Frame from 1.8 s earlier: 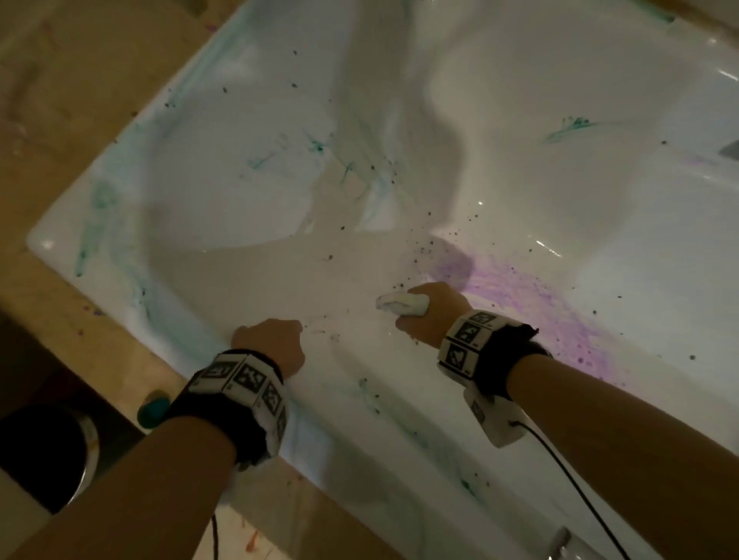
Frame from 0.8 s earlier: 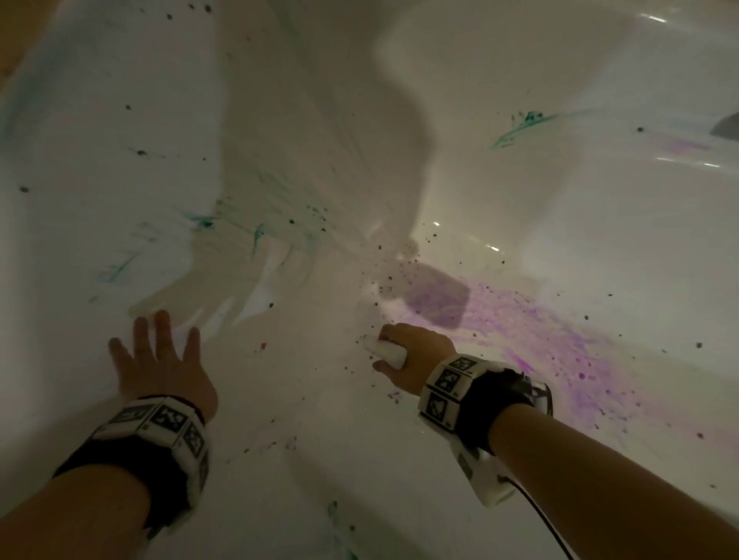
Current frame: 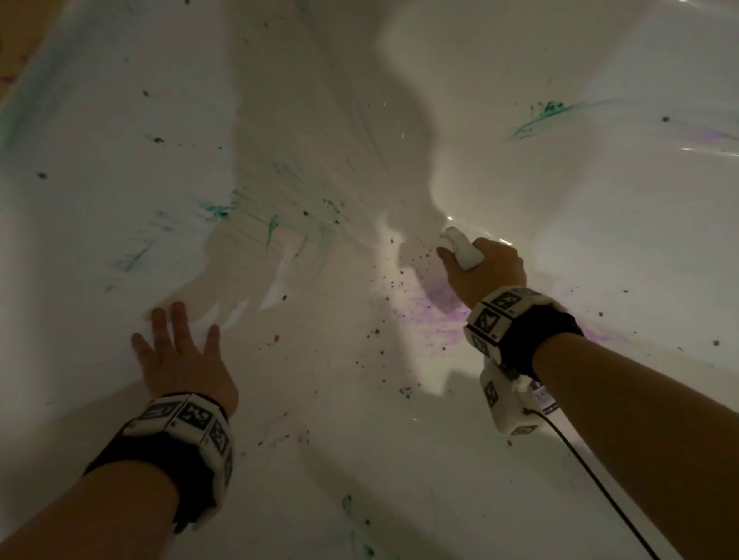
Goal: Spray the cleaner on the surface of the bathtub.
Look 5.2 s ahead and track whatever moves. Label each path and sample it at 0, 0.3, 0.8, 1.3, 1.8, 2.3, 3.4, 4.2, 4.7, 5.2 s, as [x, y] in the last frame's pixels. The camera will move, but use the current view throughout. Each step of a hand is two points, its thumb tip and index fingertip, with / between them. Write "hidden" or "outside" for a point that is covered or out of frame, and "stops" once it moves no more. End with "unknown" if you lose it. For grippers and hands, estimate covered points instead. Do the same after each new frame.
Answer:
white spray bottle: [464, 251] [461, 246] [474, 266] [498, 329] [560, 376] [641, 389] outside outside outside outside
left hand: [219, 365]/[212, 318] [222, 367]/[212, 319] [223, 367]/[213, 320] [233, 369]/[219, 327] [439, 531]/[452, 483] [463, 556]/[456, 539] outside outside outside outside
right hand: [439, 245]/[463, 262] [432, 238]/[464, 245] [451, 262]/[471, 275] [470, 330]/[488, 336] [536, 379]/[551, 384] [615, 388]/[628, 389] outside outside outside outside

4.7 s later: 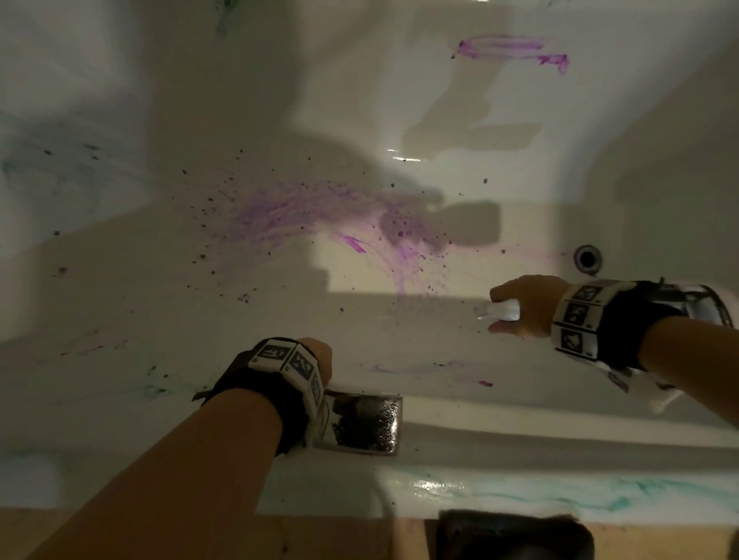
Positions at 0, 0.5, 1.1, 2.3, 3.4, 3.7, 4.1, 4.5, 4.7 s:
white spray bottle: [503, 311] [591, 197] [602, 253] hidden hidden hidden hidden hidden hidden
left hand: [317, 365]/[318, 362] [418, 387]/[389, 382] [431, 409]/[419, 386] unknown
right hand: [486, 326]/[498, 313] [558, 199]/[578, 200] [555, 269]/[563, 247] unknown

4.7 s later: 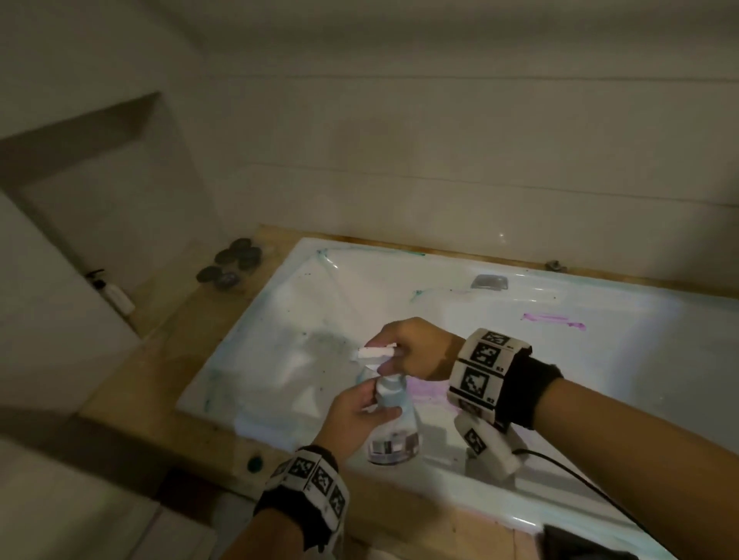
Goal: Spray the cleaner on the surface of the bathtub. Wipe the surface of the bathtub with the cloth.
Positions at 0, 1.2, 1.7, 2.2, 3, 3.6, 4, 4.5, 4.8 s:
white spray bottle: [390, 410] [168, 365] [154, 383] [141, 388] stops
dark cloth: [577, 546] [577, 546] [577, 546] [577, 546] [577, 546] [567, 539] [468, 404] [332, 351] [287, 328]
left hand: [396, 414]/[398, 392] [152, 348]/[146, 351] [143, 365]/[132, 371] [230, 353]/[233, 358] [474, 417]/[482, 417] [479, 442]/[483, 441] [475, 418]/[471, 399] [328, 345]/[321, 347] [274, 315]/[276, 316]
right hand: [378, 369]/[361, 351] [224, 295]/[228, 297] [242, 309]/[245, 310] [315, 305]/[319, 308] [627, 556]/[642, 546] [584, 524]/[592, 519] [467, 388]/[478, 378] [329, 326]/[342, 316] [285, 311]/[288, 309]

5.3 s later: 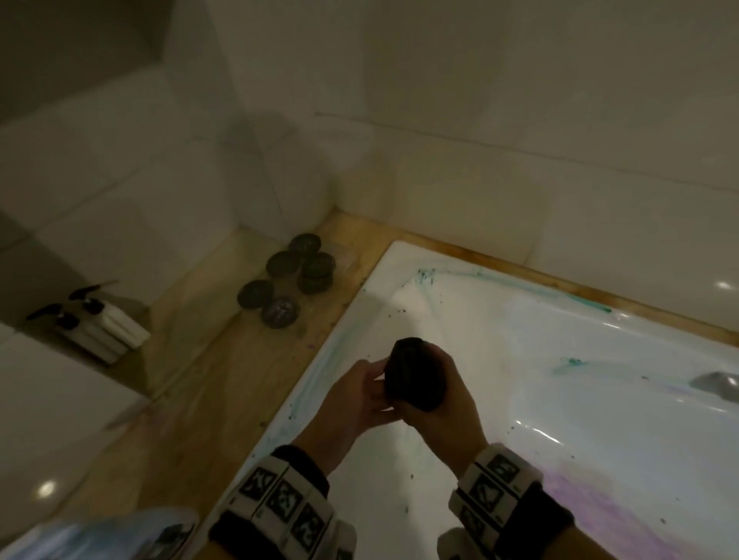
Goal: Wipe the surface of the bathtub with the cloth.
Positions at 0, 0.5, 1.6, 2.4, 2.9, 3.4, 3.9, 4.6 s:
dark cloth: [415, 374] [463, 290] [400, 268] [433, 257] [436, 256] [408, 248] [391, 254] [408, 243]
left hand: [372, 363]/[402, 361] [366, 286]/[356, 266] [374, 335]/[364, 325] [379, 335]/[368, 319] [380, 335]/[370, 314] [379, 338]/[370, 311] stops
right hand: [392, 399]/[409, 352] [459, 293]/[456, 282] [403, 278]/[391, 266] [432, 266]/[425, 251] [437, 260]/[432, 246] [408, 250]/[403, 236] [388, 249]/[380, 243] [404, 242]/[400, 234]

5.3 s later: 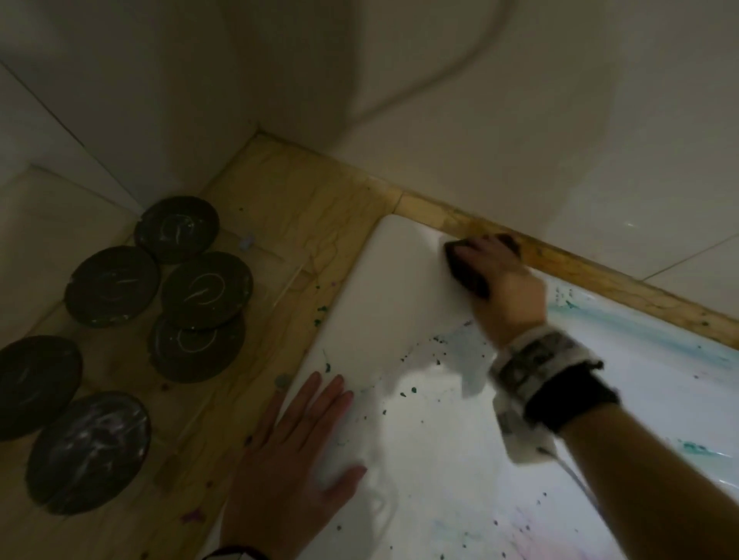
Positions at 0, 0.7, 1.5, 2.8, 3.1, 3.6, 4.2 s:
dark cloth: [476, 263] [440, 325] [483, 351] [388, 276] [373, 370] [347, 325] [375, 342]
left hand: [363, 472]/[349, 391] [362, 472]/[347, 393] [364, 470]/[348, 392] [364, 467]/[348, 391] [371, 467]/[346, 389] outside/[255, 452] [297, 558]/[257, 453]
right hand: [469, 274]/[455, 244] [429, 355]/[414, 321] [469, 356]/[472, 323] [390, 286]/[360, 258] [380, 392]/[339, 358] [335, 322]/[333, 295] [373, 340]/[356, 306]

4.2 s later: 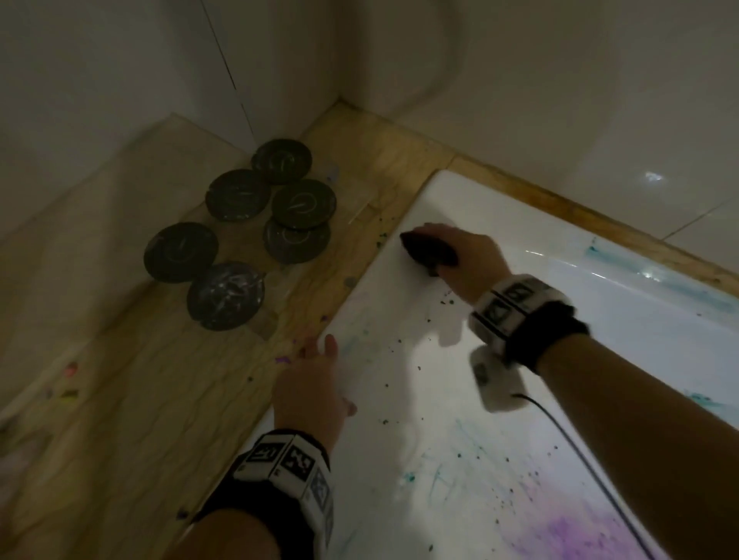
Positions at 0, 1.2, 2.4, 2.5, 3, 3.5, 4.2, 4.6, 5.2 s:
dark cloth: [427, 251] [375, 329] [414, 393] [483, 305] [430, 321] [452, 301] [379, 407] [402, 414] [370, 549]
left hand: [357, 394]/[331, 322] [276, 474]/[276, 395] [279, 472]/[282, 391] [280, 470]/[282, 388] [274, 473]/[279, 390] [281, 465]/[286, 386] [281, 472]/[284, 387] [282, 491]/[280, 393] [281, 511]/[260, 424]
right hand: [427, 246]/[415, 223] [375, 330]/[352, 313] [410, 395]/[396, 371] [481, 303]/[480, 277] [425, 346]/[418, 300] [446, 319]/[442, 278] [376, 441]/[356, 391] [403, 422]/[392, 386] [377, 559]/[343, 519]

